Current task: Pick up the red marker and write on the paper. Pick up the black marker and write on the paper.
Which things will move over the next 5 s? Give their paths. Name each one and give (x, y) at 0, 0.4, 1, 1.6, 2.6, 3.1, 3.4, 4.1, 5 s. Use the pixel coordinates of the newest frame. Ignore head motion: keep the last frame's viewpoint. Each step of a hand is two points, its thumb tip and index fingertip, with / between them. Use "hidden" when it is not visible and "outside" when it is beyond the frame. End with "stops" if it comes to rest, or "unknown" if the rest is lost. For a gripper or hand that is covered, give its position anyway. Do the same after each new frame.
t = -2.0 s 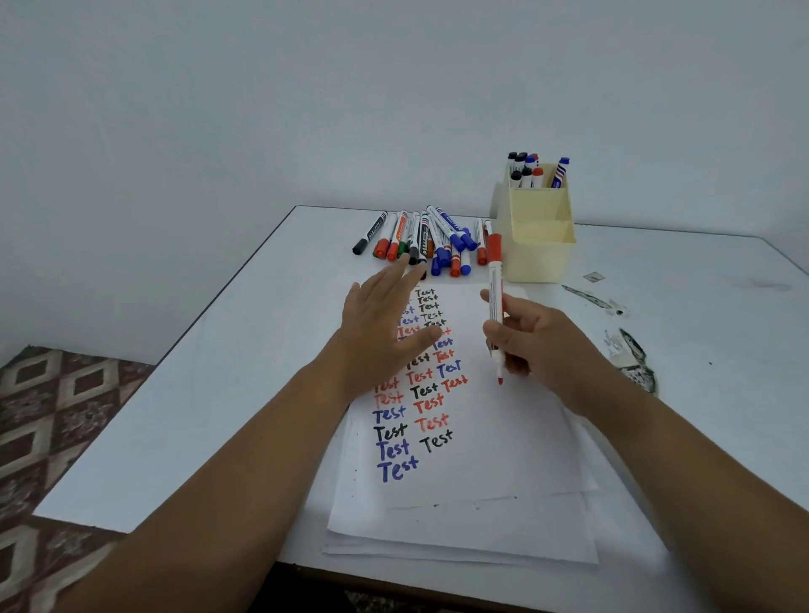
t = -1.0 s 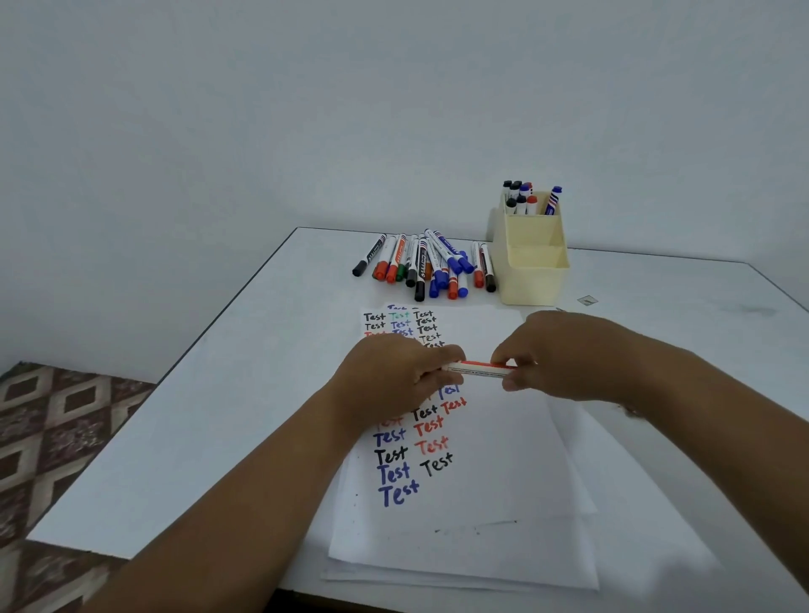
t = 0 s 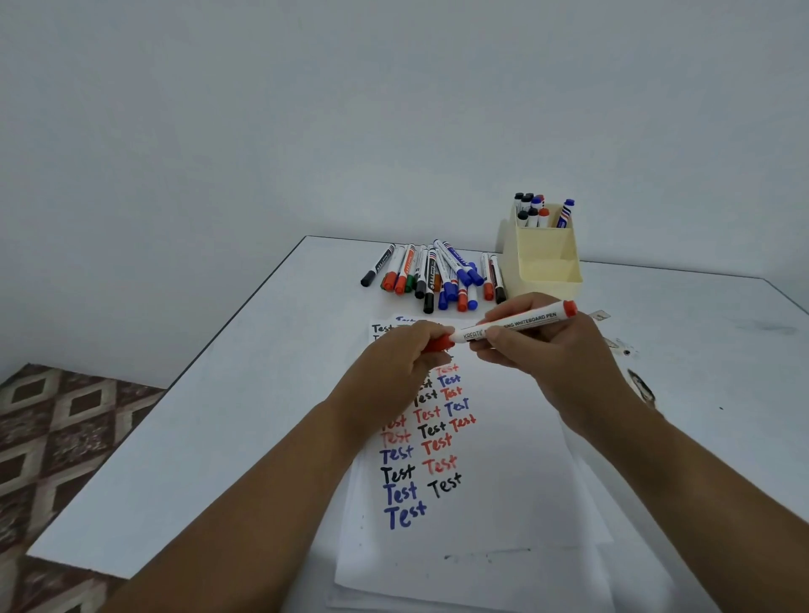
slim red-capped whiteboard pen: (506, 325) (492, 336) (490, 337) (568, 217) (555, 211) stops
black-capped striped marker: (378, 265) (378, 265) (378, 265) (378, 265) (378, 265) (378, 265) (378, 265) (372, 268) (431, 280)
left hand: (442, 347)/(448, 331) (435, 345)/(444, 337) (442, 346)/(445, 344) (418, 339)/(381, 308) (426, 342)/(396, 307) (430, 341)/(395, 307) (419, 326)/(385, 307) (363, 283)/(352, 286) (416, 315)/(419, 296)
right hand: (489, 331)/(487, 320) (473, 341)/(472, 327) (472, 340)/(472, 326) (578, 205)/(595, 166) (550, 221)/(564, 175) (465, 362)/(471, 316) (468, 381)/(483, 337) stops

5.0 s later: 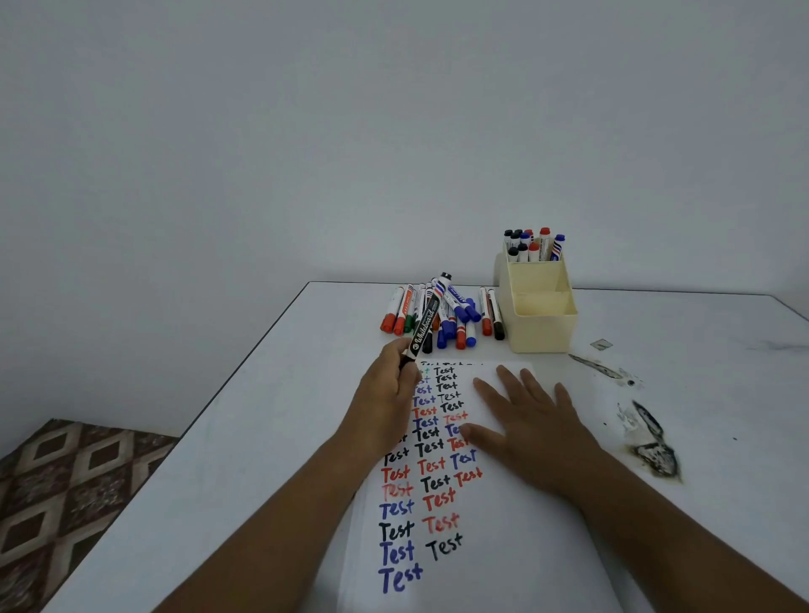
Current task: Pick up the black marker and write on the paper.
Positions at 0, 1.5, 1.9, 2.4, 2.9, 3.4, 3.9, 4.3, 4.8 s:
black-capped striped marker: (425, 322) (497, 326) (457, 365) (454, 375) (444, 374) (454, 385) (564, 359) (545, 411) (541, 430)
left hand: (411, 359)/(414, 339) (414, 365)/(413, 344) (428, 376)/(430, 354) (434, 382)/(436, 350) (420, 377)/(428, 354) (445, 391)/(438, 346) (443, 387)/(418, 354) (446, 393)/(422, 359) (452, 398)/(423, 363)
right hand: (466, 425)/(478, 374) (483, 308)/(479, 308) (470, 381)/(470, 363) (467, 377)/(452, 362) (454, 372)/(444, 365) (464, 390)/(453, 378) (547, 330)/(530, 354) (473, 445)/(486, 428) (466, 470)/(477, 457)

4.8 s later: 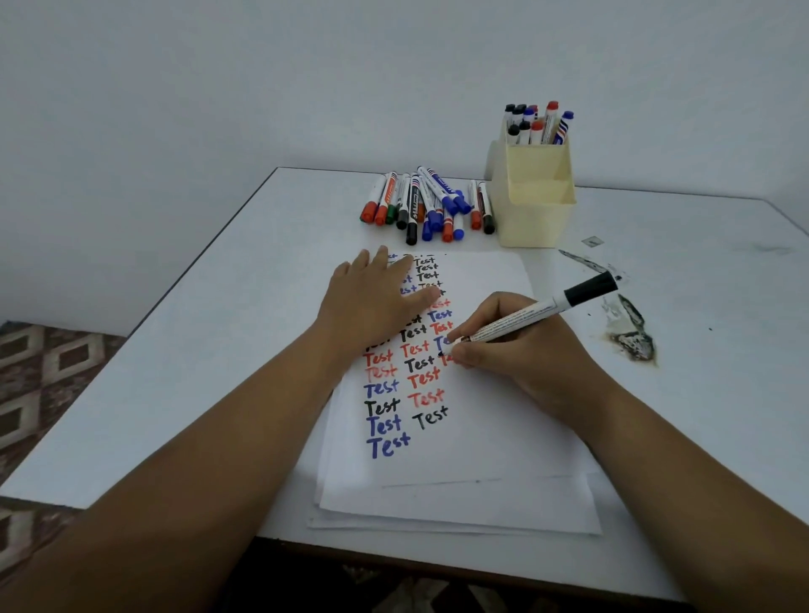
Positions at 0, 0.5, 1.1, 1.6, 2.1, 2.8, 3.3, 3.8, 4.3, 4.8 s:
black-capped striped marker: (531, 313) (522, 315) (534, 309) (525, 307) (529, 305) (541, 294) (474, 249) (457, 265) (447, 269) (491, 229)
left hand: (437, 288)/(406, 255) (437, 288)/(406, 255) (436, 288)/(406, 255) (435, 288)/(406, 254) (435, 288)/(405, 254) (434, 286)/(405, 249) (439, 272)/(401, 199) (441, 277)/(442, 241) (434, 273)/(436, 256) (418, 260)/(416, 212)
right hand: (451, 351)/(464, 338) (448, 348)/(471, 353) (460, 338)/(480, 344) (460, 350)/(482, 353) (468, 347)/(491, 351) (472, 327)/(486, 314) (470, 276)/(474, 242) (464, 264)/(474, 254) (450, 271)/(451, 261) (483, 241)/(487, 228)

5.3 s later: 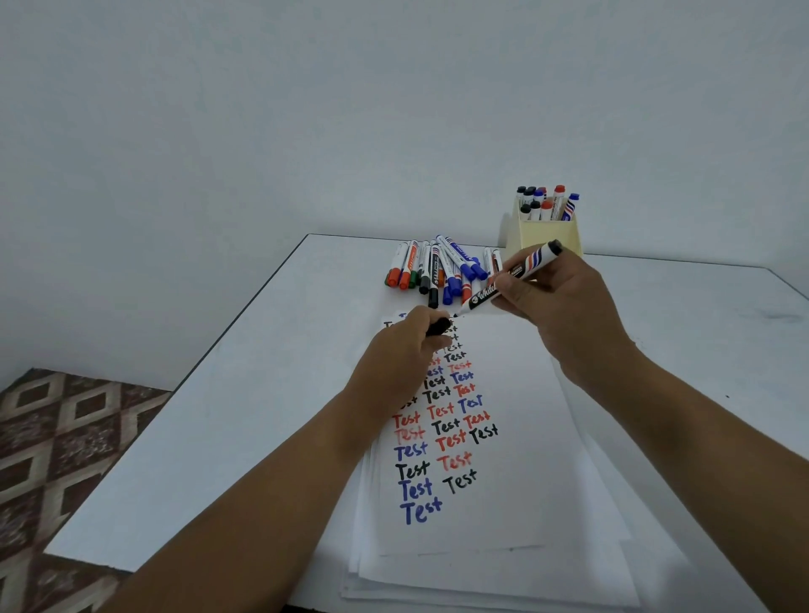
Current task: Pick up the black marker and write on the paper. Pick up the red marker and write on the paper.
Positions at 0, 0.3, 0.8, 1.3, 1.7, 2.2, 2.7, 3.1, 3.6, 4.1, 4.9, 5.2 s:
black-capped striped marker: (509, 278) (491, 294) (478, 303) (483, 310) (560, 200) (577, 138) (553, 196) stops
thick red-capped White Board marker: (397, 265) (397, 265) (397, 265) (397, 265) (397, 265) (397, 265) (397, 265) (397, 265) (397, 265) (397, 265) (385, 254) (416, 251)
left hand: (442, 331)/(439, 314) (443, 333)/(445, 316) (439, 334)/(439, 324) (451, 336)/(446, 332) (445, 328)/(416, 294) (439, 329)/(416, 313) (438, 329)/(417, 313) (439, 328)/(419, 315) (432, 324)/(416, 314) (383, 286)/(382, 271) (375, 272)/(373, 259) (400, 282)/(394, 277)
right hand: (500, 281)/(504, 273) (489, 295)/(493, 285) (465, 308)/(472, 294) (475, 313)/(480, 299) (556, 191)/(585, 140) (587, 120)/(593, 85) (563, 182)/(554, 192) (547, 186)/(544, 162) (454, 366)/(468, 317) stops

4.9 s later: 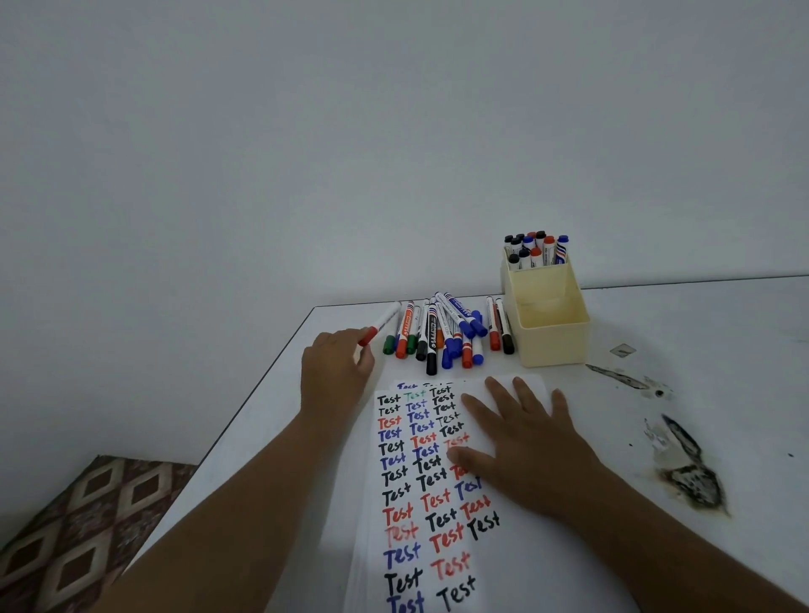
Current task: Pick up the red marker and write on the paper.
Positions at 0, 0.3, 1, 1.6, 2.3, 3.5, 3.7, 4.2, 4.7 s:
thick red-capped White Board marker: (379, 324) (403, 321) (496, 370) (492, 375) (515, 357) (488, 389) (487, 393) (500, 385) (549, 368)
left hand: (366, 346)/(364, 332) (386, 358)/(380, 353) (441, 396)/(440, 382) (469, 388)/(473, 391) (452, 382)/(438, 342) (454, 397)/(462, 376) (457, 399)/(463, 380) (442, 383)/(434, 340) (450, 404)/(413, 355)
right hand: (451, 449)/(465, 387) (449, 448)/(465, 386) (497, 369)/(510, 343) (486, 379)/(489, 370) (514, 357)/(515, 348) (511, 401)/(500, 383) (512, 409)/(501, 389) (506, 393)/(506, 377) (491, 371)/(516, 372)

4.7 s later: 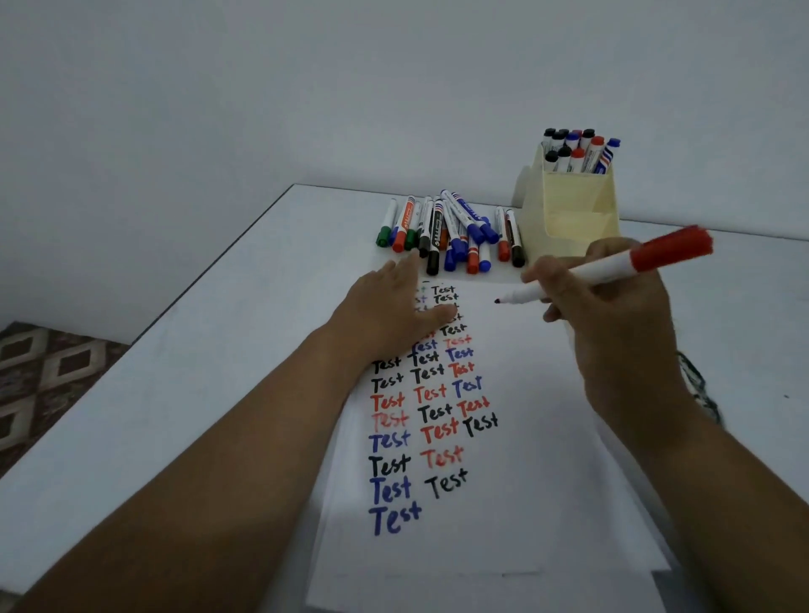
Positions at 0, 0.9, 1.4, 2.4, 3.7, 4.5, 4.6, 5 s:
thick red-capped White Board marker: (604, 269) (566, 392) (563, 389) (567, 385) (566, 372) (566, 362) (577, 353) (574, 327)
left hand: (454, 306)/(417, 249) (452, 309)/(415, 261) (454, 312)/(414, 262) (455, 314)/(415, 262) (454, 314)/(414, 261) (454, 313)/(414, 261) (455, 314)/(415, 262) (462, 320)/(419, 270)
right hand: (546, 258)/(567, 268) (473, 420)/(496, 428) (472, 421)/(494, 423) (478, 412)/(502, 425) (492, 424)/(510, 423) (498, 417)/(516, 414) (499, 404)/(518, 388) (547, 362)/(543, 292)

